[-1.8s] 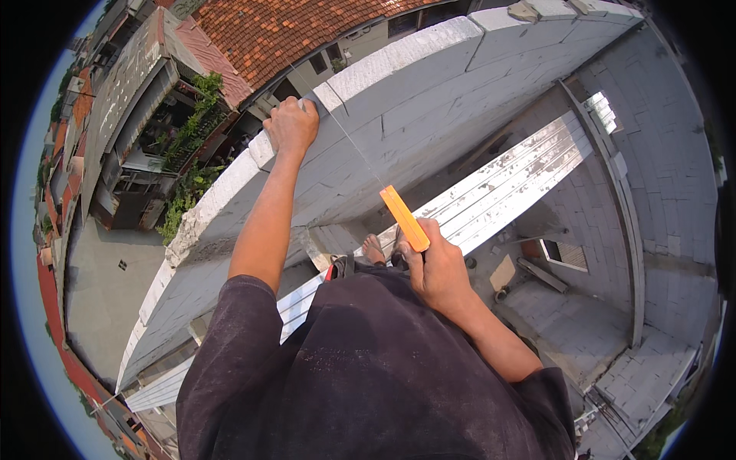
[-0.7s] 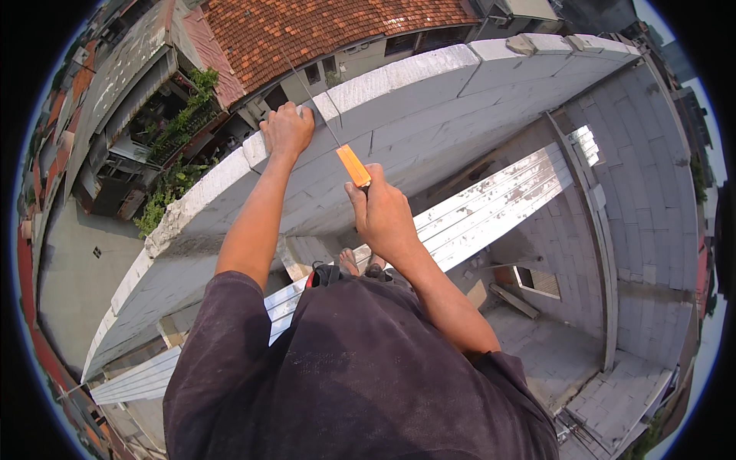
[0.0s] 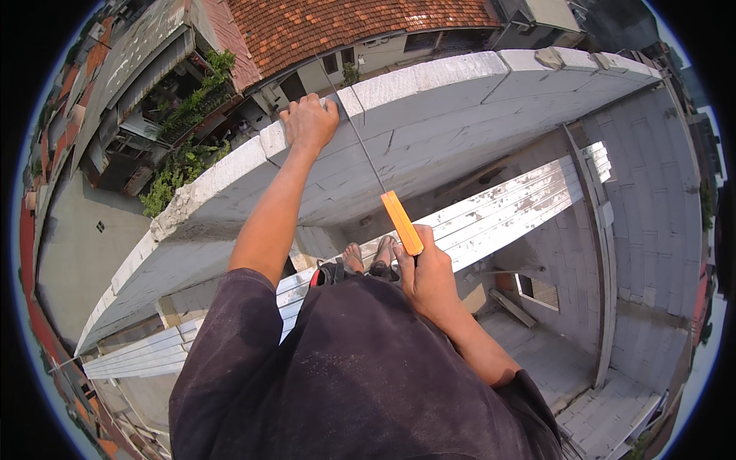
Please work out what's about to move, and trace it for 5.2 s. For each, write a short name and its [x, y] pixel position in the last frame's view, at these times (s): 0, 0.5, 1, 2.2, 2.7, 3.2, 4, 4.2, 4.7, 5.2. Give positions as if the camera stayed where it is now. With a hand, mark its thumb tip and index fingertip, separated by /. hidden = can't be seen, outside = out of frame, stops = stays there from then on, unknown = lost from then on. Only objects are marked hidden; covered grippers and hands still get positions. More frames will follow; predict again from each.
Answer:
hand saw with orange handle: [384, 191] [369, 159] [366, 142] [393, 208] [386, 189] [385, 190] [383, 192] [381, 181] [382, 158] [372, 146]
right hand: [392, 236]/[404, 220] [380, 208]/[393, 196] [380, 195]/[392, 186] [419, 262]/[421, 246] [413, 229]/[413, 222] [405, 230]/[408, 220] [389, 250]/[404, 242] [382, 230]/[398, 221] [376, 206]/[394, 203] [375, 198]/[390, 192]

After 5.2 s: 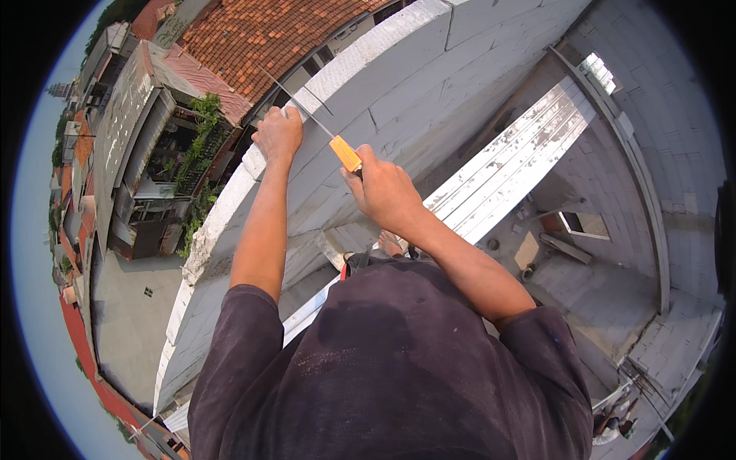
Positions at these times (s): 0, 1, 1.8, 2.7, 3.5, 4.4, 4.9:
hand saw with orange handle: [332, 137] [348, 149] [341, 160] [357, 170] [356, 171] [350, 167] [364, 179]
right hand: [354, 183]/[368, 172] [363, 191]/[380, 185] [364, 178]/[376, 154] [394, 196]/[402, 175] [370, 213]/[387, 195] [371, 202]/[388, 184] [387, 217]/[403, 197]

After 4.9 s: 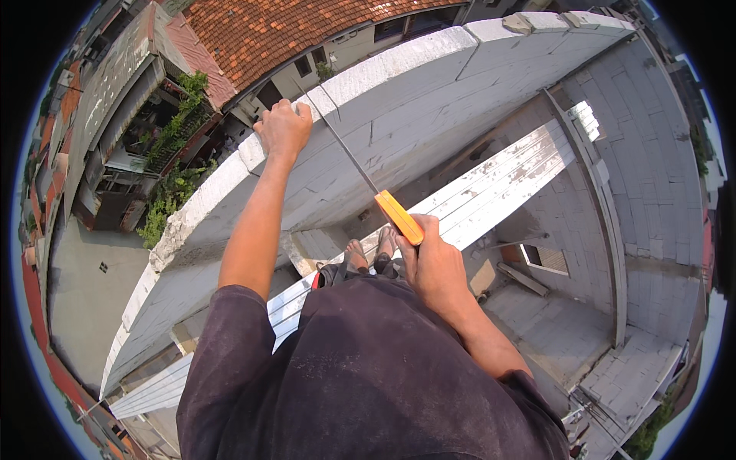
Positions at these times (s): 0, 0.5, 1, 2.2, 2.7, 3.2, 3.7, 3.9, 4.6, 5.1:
hand saw with orange handle: [375, 191] [376, 186] [347, 144] [375, 193] [377, 191] [365, 171] [404, 233] [389, 234] [389, 241] [389, 246]
right hand: [392, 233]/[409, 216] [392, 232]/[410, 222] [359, 181]/[374, 171] [384, 235]/[400, 226] [382, 236]/[397, 229] [373, 215]/[387, 208] [416, 286]/[418, 278] [399, 288]/[403, 278] [398, 301]/[404, 290] [399, 306]/[404, 299]

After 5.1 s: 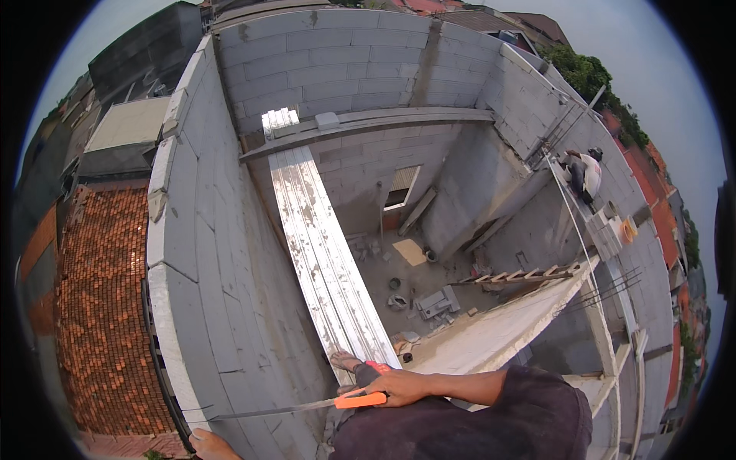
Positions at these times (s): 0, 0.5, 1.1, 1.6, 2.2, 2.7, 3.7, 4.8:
hand saw with orange handle: [322, 404] [326, 399] [331, 392] [332, 401] [340, 387] [389, 347] [220, 423] [268, 413]
left hand: [193, 426]/[197, 434] [194, 426]/[198, 434] [185, 415]/[188, 423] [194, 433]/[196, 439] [196, 425]/[196, 430] [194, 424]/[193, 426] [217, 408]/[189, 422] [217, 406]/[192, 420]
right hand: [377, 407]/[373, 399] [381, 400]/[376, 394] [375, 394]/[369, 386] [392, 399]/[393, 392] [400, 385]/[402, 376] [441, 350]/[447, 342] [255, 418]/[241, 405] [303, 411]/[291, 401]

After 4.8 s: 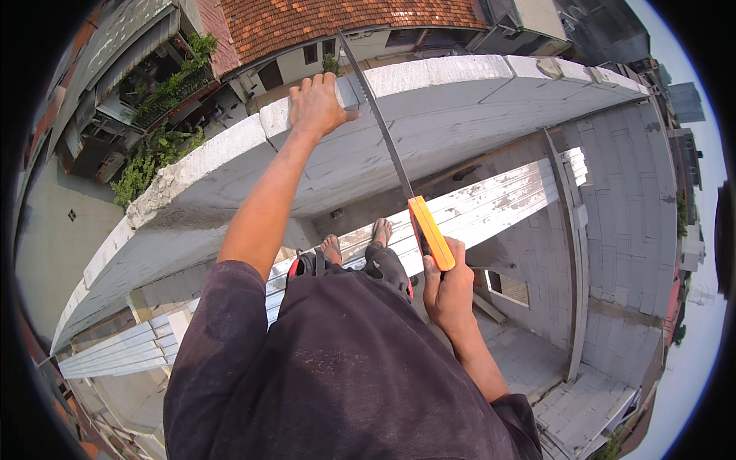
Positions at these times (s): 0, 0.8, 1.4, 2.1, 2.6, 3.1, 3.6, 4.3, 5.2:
hand saw with orange handle: [408, 192] [396, 180] [416, 219] [378, 125] [380, 132] [378, 119] [380, 123] [406, 209] [385, 153]
right hand: [423, 238]/[431, 223] [404, 243]/[418, 227] [430, 268]/[436, 252] [390, 176]/[403, 170] [391, 184]/[403, 181] [387, 169]/[402, 170] [387, 176]/[400, 178] [413, 252]/[419, 246] [398, 204]/[408, 204]

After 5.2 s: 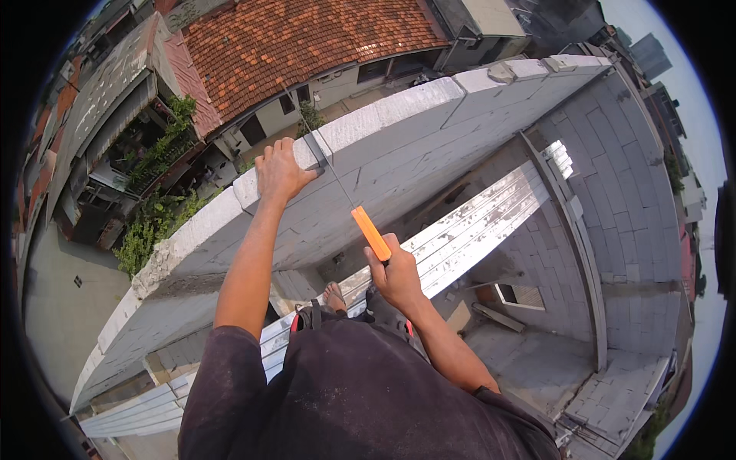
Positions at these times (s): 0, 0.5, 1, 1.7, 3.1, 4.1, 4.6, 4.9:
hand saw with orange handle: [352, 206] [347, 201] [345, 194] [380, 252] [447, 249] [372, 197] [374, 209] [376, 210]
left hand: [315, 172]/[293, 144] [307, 178]/[288, 147] [308, 171]/[286, 143] [316, 173]/[292, 143] [333, 159]/[310, 134] [285, 142]/[267, 136] [297, 148]/[276, 151] [299, 150]/[276, 147]
right hand: [372, 252]/[383, 250] [360, 254]/[373, 249] [356, 244]/[370, 240] [393, 292]/[398, 285] [442, 314]/[442, 312] [414, 238]/[406, 232] [411, 230]/[405, 227] [420, 226]/[413, 220]

